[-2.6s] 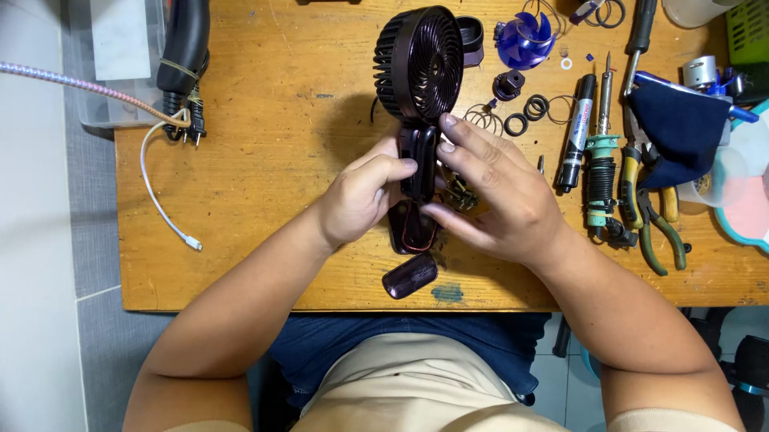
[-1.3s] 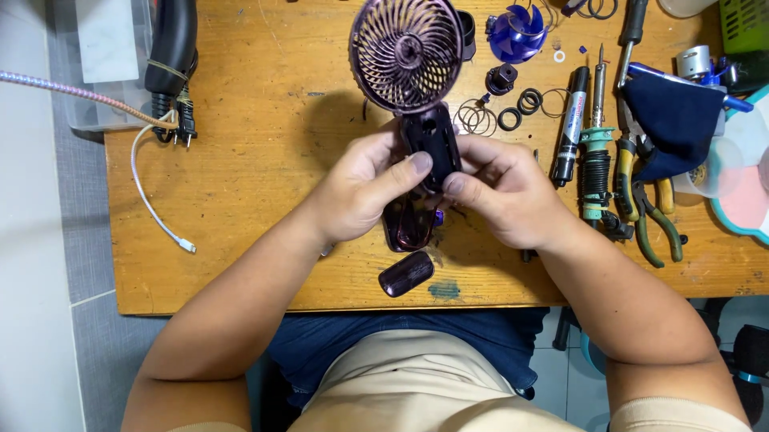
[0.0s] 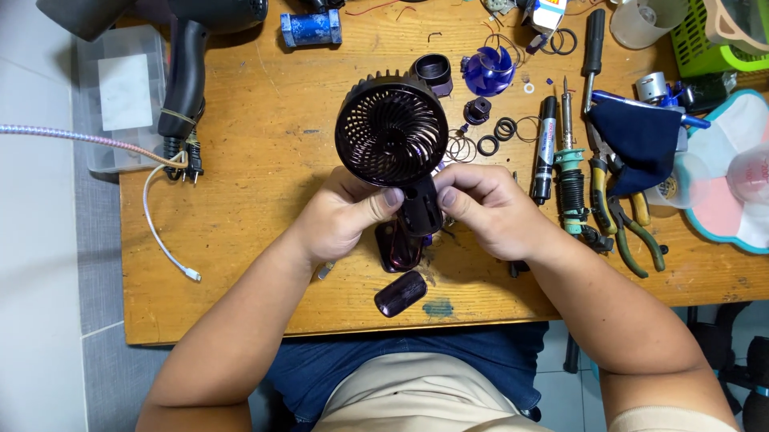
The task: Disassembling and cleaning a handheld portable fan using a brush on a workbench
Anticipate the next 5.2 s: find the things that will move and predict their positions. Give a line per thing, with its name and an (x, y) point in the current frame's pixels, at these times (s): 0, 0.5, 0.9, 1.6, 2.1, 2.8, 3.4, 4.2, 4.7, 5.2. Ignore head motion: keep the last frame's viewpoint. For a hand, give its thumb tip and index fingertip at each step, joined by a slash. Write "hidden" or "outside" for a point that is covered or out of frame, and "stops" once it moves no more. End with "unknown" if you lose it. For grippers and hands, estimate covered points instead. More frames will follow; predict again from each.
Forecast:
dark purple handheld fan body: (400, 152) (362, 112) (334, 101) (333, 123) (355, 121) (408, 131) (401, 133) (400, 129) (400, 127) (356, 121)
red-purple oval trim ring: (406, 248) (406, 248) (406, 248) (406, 248) (417, 198) (425, 189) (419, 189) (416, 185) (412, 184) (407, 160)
left hand: (409, 186)/(421, 185) (353, 143)/(395, 127) (347, 140)/(364, 133) (363, 144)/(365, 126) (328, 128)/(380, 148) (402, 180)/(423, 157) (410, 183)/(426, 167) (414, 174)/(420, 166) (419, 177)/(422, 173) (395, 158)/(410, 143)
right hand: (437, 188)/(416, 198) outside/(447, 398) outside (399, 280)/(413, 223) (407, 245)/(431, 190) (417, 235)/(447, 189) (413, 230)/(440, 186) (410, 225)/(429, 189) (413, 218)/(418, 167) (408, 208)/(427, 180)

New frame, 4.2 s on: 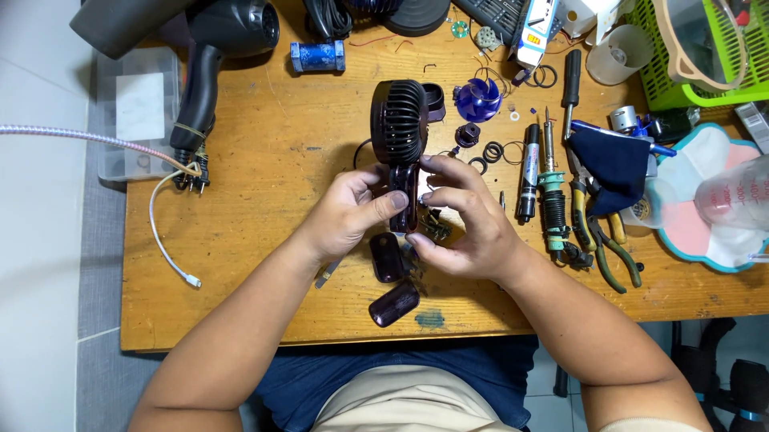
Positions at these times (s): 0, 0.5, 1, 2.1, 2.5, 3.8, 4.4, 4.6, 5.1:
dark purple handheld fan body: (400, 148) (400, 145) (359, 139) (364, 148) (361, 146) (432, 162) (426, 170) (434, 160) (471, 135)
red-purple oval trim ring: (413, 198) (410, 197) (405, 176) hidden hidden hidden hidden hidden hidden
left hand: (412, 188)/(417, 181) (417, 191)/(419, 187) (395, 173)/(408, 161) (402, 179)/(404, 165) (387, 178)/(389, 157) (409, 193)/(414, 181) (414, 198)/(420, 187) (411, 193)/(420, 180) (414, 202)/(413, 189)
right hand: (408, 234)/(426, 201) (410, 229)/(415, 181) (405, 219)/(423, 194) (410, 214)/(425, 200) (421, 211)/(437, 196) (443, 177)/(436, 170) (431, 189)/(428, 175) (445, 183)/(440, 168) (471, 167)/(464, 146)

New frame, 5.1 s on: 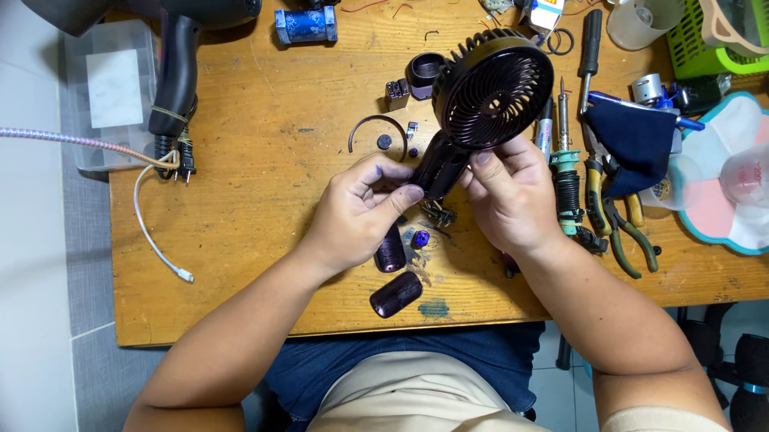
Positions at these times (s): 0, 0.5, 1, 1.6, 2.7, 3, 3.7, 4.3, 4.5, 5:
dark purple handheld fan body: (478, 113) (441, 122) (403, 120) (371, 108) (361, 107) (361, 107) (380, 121) (380, 126) (387, 128) (387, 128)
handle cover with button hole and blue display: (389, 250) (389, 250) (389, 250) (389, 250) (386, 249) (393, 256) (454, 180) (442, 166) (435, 168) (424, 169)
left hand: (416, 189)/(415, 174) (418, 176)/(426, 167) (405, 159)/(420, 186) (343, 136)/(394, 134) (380, 156)/(365, 121) (370, 157)/(359, 132) (377, 184)/(401, 165) (420, 180)/(418, 160) (421, 183)/(416, 152) (421, 185)/(415, 154)
right hand: (478, 149)/(470, 126) (449, 165)/(444, 150) (450, 165)/(439, 148) (386, 267)/(382, 224) (389, 259)/(380, 233) (390, 262)/(372, 249) (456, 173)/(444, 149) (446, 179)/(450, 125) (440, 184)/(454, 154) (434, 182)/(430, 156)

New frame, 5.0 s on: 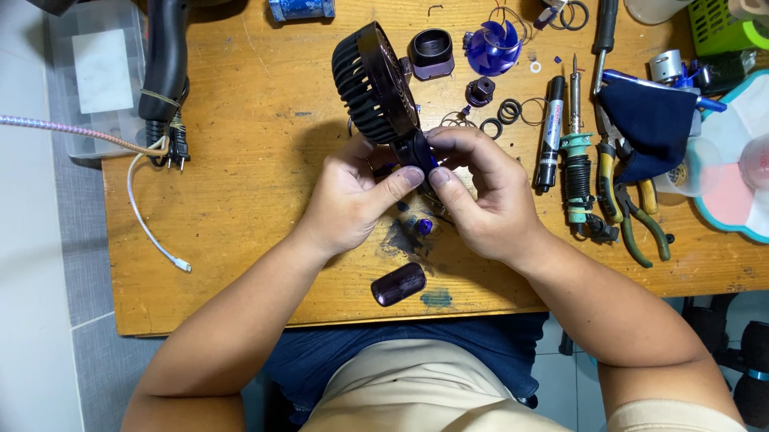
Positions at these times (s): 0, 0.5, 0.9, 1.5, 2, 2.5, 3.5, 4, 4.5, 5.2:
dark purple handheld fan body: (388, 110) (373, 103) (369, 102) (364, 106) (361, 103) (371, 100) (422, 144) (419, 131) (391, 114) (331, 71)
handle cover with button hole and blue display: (427, 154) (417, 149) (413, 149) (407, 143) (406, 141) (399, 153) (424, 201) (428, 191) (415, 171) (362, 125)
left hand: (423, 170)/(417, 137) (412, 163)/(415, 144) (416, 152)/(419, 135) (396, 144)/(411, 130) (397, 146)/(407, 127) (395, 147)/(422, 128) (417, 188)/(435, 172) (419, 176)/(435, 164) (400, 164)/(418, 193) (368, 132)/(371, 116)
right hand: (438, 168)/(433, 140) (428, 172)/(430, 144) (428, 174)/(429, 149) (411, 186)/(424, 143) (415, 184)/(423, 146) (409, 194)/(416, 165) (436, 164)/(426, 157) (437, 162)/(435, 155) (423, 194)/(421, 139) (441, 174)/(452, 126)

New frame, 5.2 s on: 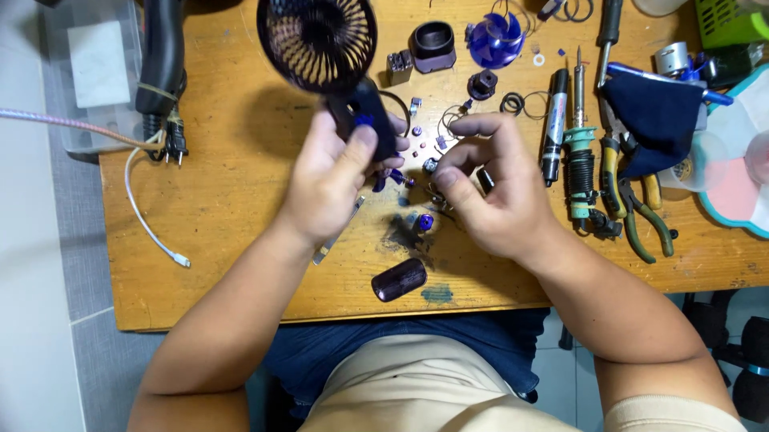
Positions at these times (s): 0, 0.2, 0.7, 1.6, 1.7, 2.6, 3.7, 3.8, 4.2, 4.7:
dark purple handheld fan body: (333, 66) (341, 71) (369, 82) (369, 104) (373, 107) (383, 121) (380, 110) (385, 115) (389, 121) (394, 125)
handle cover with button hole and blue display: (364, 121) (351, 126) (352, 141) hidden hidden hidden hidden hidden hidden hidden
plain dark purple handle cover: (398, 280) (398, 280) (389, 279) (469, 159) (466, 155) (471, 149) (435, 178) (432, 182) (436, 164) (430, 166)
left hand: (370, 128)/(373, 111) (379, 126)/(370, 121) (399, 139)/(384, 124) (390, 139)/(412, 172) (394, 149)/(416, 176) (408, 171)/(443, 163) (398, 154)/(435, 136) (405, 155)/(435, 139) (426, 172)/(447, 139) (437, 179)/(445, 145)
right hand: (443, 171)/(455, 123) (395, 252)/(397, 225) (390, 283)/(383, 256) (471, 159)/(476, 153) (479, 157)/(486, 148) (482, 141)/(489, 130) (456, 193)/(456, 181) (449, 184)/(457, 170) (436, 169)/(451, 143) (441, 166)/(451, 148)

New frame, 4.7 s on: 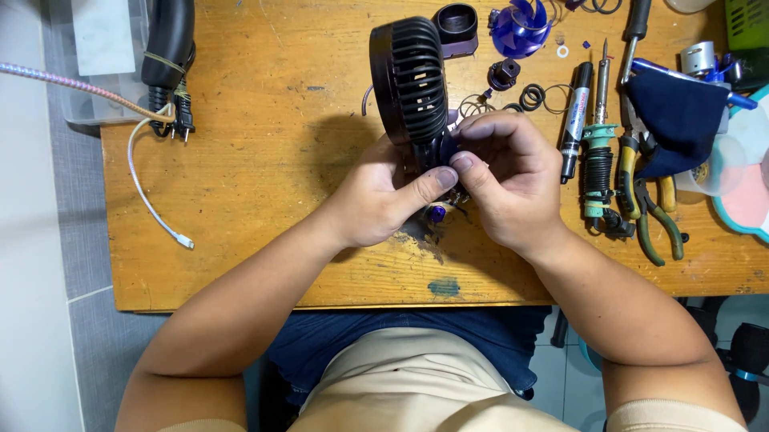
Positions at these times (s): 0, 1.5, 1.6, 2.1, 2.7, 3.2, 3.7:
dark purple handheld fan body: (413, 108) (402, 101) (403, 97) (438, 102) (476, 104) (485, 88) (480, 86)
handle cover with button hole and blue display: hidden hidden hidden (416, 164) (438, 164) (445, 152) (443, 147)
plain dark purple handle cover: (448, 154) (425, 153) (419, 152) hidden hidden hidden hidden
left hand: (456, 167)/(464, 132) (435, 159)/(444, 112) (439, 159)/(446, 129) (435, 179)/(428, 123) (447, 189)/(430, 101) (446, 171)/(444, 92) (447, 170)/(444, 95)
right hand: (458, 154)/(469, 136) (433, 172)/(437, 136) (433, 176)/(430, 144) (450, 167)/(444, 138) (449, 143)/(443, 139) (456, 146)/(450, 123) (464, 137)/(447, 120)

